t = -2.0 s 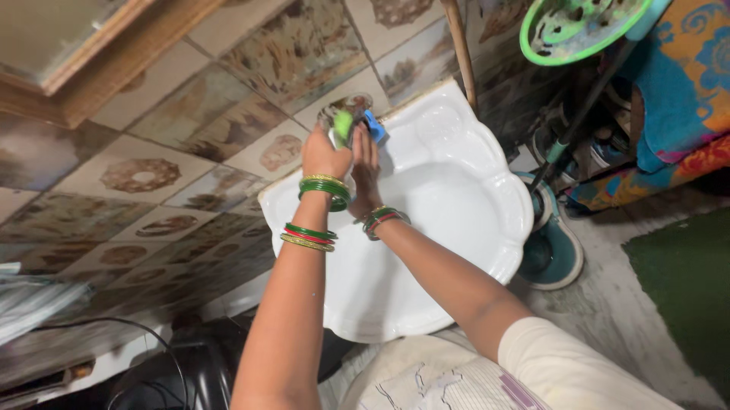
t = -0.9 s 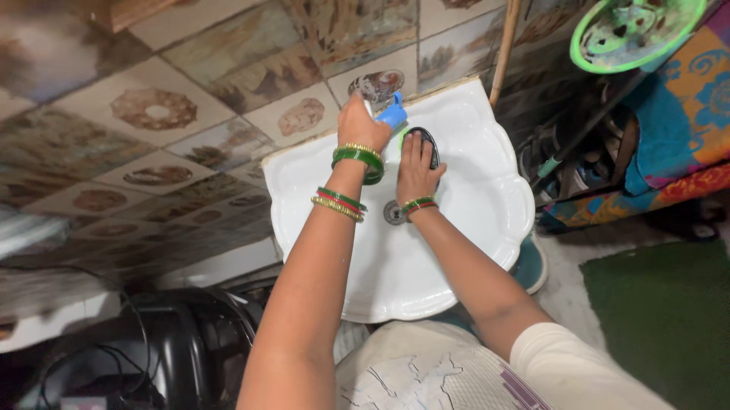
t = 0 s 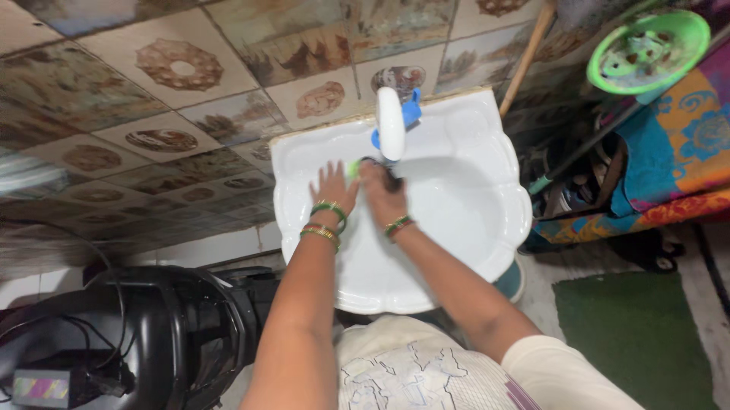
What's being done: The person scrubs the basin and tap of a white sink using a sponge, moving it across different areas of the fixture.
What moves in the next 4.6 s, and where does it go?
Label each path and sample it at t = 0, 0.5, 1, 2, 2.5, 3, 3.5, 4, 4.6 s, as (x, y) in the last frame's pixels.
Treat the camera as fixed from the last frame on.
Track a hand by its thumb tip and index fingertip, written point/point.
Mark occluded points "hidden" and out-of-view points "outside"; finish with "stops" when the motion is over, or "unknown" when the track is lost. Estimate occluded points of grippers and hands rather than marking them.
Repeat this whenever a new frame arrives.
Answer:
green and black scrubbing sponge: (370, 173) (327, 170) (304, 154) (299, 234) (318, 274) (325, 260) (340, 223) (335, 228) (357, 261)
left hand: (355, 181)/(335, 161) (309, 227)/(265, 202) (311, 219)/(269, 197) (288, 261)/(290, 247) (253, 249)/(281, 228) (279, 225)/(273, 214) (309, 232)/(264, 209) (311, 231)/(273, 209) (339, 265)/(336, 244)
right hand: (386, 184)/(382, 161) (341, 187)/(327, 162) (318, 184)/(296, 148) (323, 240)/(290, 226) (332, 282)/(301, 271) (344, 285)/(316, 251) (341, 243)/(351, 214) (341, 245)/(344, 214) (372, 280)/(361, 256)

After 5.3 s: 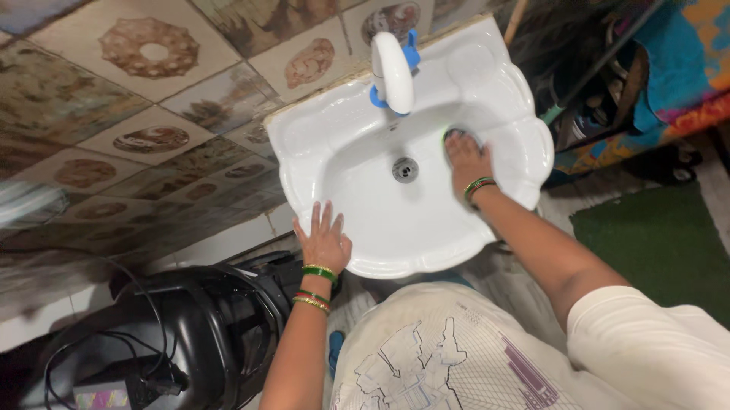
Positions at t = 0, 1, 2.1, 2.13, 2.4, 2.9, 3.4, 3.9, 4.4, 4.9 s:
green and black scrubbing sponge: (460, 145) (419, 190) (451, 156) (440, 151) (358, 232) (354, 229) (350, 220) (354, 211) (382, 242) (496, 224)
left hand: (346, 238)/(343, 216) (325, 203)/(295, 173) (321, 203)/(293, 174) (322, 203)/(294, 174) (321, 201)/(293, 172) (321, 202)/(293, 173) (321, 199)/(292, 171) (325, 197)/(298, 169) (327, 200)/(300, 172) (339, 215)/(304, 186)
right hand: (451, 176)/(440, 146) (436, 202)/(416, 179) (442, 188)/(430, 162) (440, 179)/(431, 151) (380, 244)/(364, 216) (375, 247)/(359, 219) (372, 239)/(359, 210) (371, 238)/(362, 207) (406, 261)/(387, 236) (502, 247)/(490, 215)

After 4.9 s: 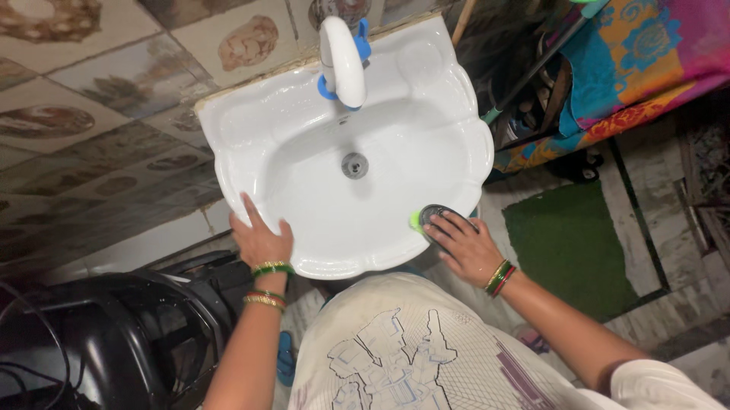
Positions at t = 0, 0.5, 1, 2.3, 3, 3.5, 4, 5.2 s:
green and black scrubbing sponge: (439, 222) (469, 176) (420, 90) (321, 162) (284, 252) (274, 265) (292, 267) (254, 226)
left hand: (282, 220)/(241, 191) (284, 228)/(246, 203) (280, 224)/(238, 204) (271, 227)/(231, 203) (243, 189)/(217, 172) (253, 253)/(277, 237) (217, 264)/(243, 237) (227, 250)/(247, 228)
right hand: (446, 245)/(433, 214) (471, 200)/(466, 166) (423, 122)/(412, 87) (323, 170)/(340, 152) (304, 253)/(271, 243) (290, 264)/(259, 256) (295, 277)/(264, 267) (278, 234)/(242, 216)

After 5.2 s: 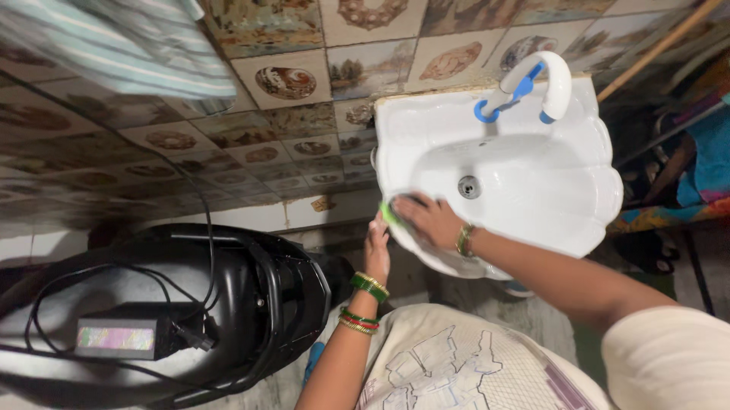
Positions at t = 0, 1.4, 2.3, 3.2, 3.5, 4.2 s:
green and black scrubbing sponge: (401, 211) (542, 153) (427, 205) (532, 242) (451, 257) (596, 216)
left hand: (373, 225)/(383, 213) (419, 199)/(399, 161) (414, 200)/(394, 163) (421, 203)/(405, 167) (427, 201)/(414, 166) (504, 278)/(494, 254)
right hand: (419, 224)/(396, 199) (514, 159)/(546, 143) (433, 214)/(440, 195) (519, 262)/(523, 233) (460, 286)/(461, 251) (584, 242)/(591, 210)

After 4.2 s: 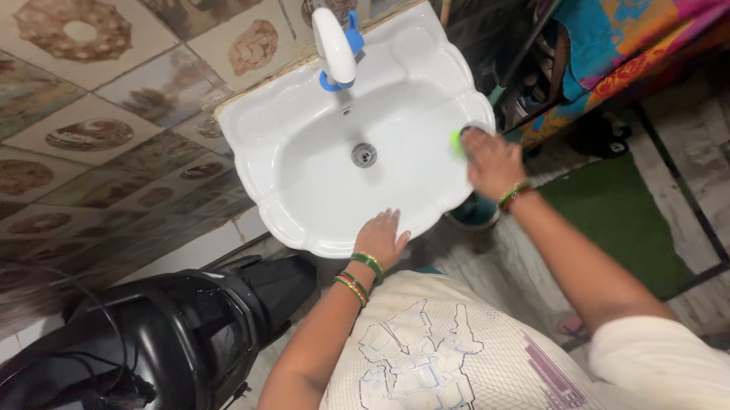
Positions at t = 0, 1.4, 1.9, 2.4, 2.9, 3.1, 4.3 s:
green and black scrubbing sponge: (469, 141) (349, 165) (330, 163) (331, 169) (324, 169) (370, 197) (454, 168)
left hand: (403, 233)/(392, 211) (287, 199)/(240, 202) (287, 194)/(236, 196) (286, 194)/(234, 194) (285, 194)/(234, 193) (284, 193)/(233, 194) (294, 192)/(244, 189)
right hand: (467, 170)/(462, 136) (351, 188)/(344, 162) (339, 182)/(337, 155) (344, 191)/(332, 163) (338, 190)/(332, 161) (387, 209)/(365, 189) (446, 202)/(440, 165)

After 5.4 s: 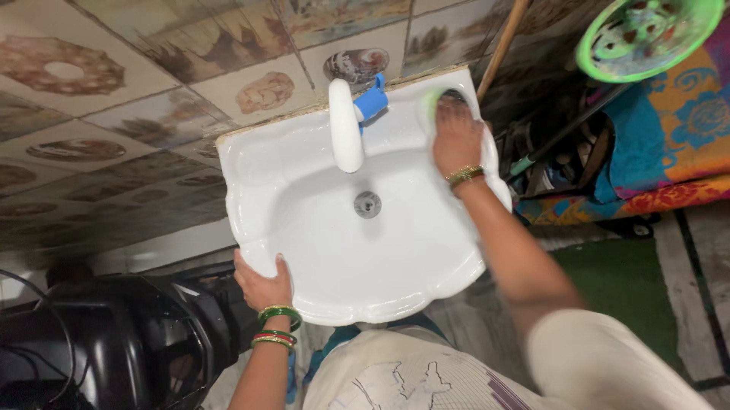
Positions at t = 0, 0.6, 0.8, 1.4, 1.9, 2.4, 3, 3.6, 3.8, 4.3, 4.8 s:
green and black scrubbing sponge: (448, 107) (348, 154) (328, 149) (243, 231) (246, 239) (273, 292) (295, 288) (381, 203) (308, 241) (309, 205) (320, 213)
left hand: (282, 256)/(236, 248) (275, 257)/(230, 248) (271, 259)/(227, 249) (243, 267)/(224, 252) (240, 268)/(224, 253) (222, 258)/(258, 230) (220, 248)/(222, 227) (261, 240)/(207, 223) (262, 236)/(206, 218) stops
right hand: (434, 139)/(438, 103) (343, 183)/(343, 150) (319, 187)/(315, 152) (263, 247)/(233, 218) (269, 250)/(235, 230) (286, 309)/(254, 290) (310, 311)/(278, 295) (371, 212)/(364, 192) (330, 249)/(321, 227) (317, 222)/(328, 197) (323, 231)/(333, 204)

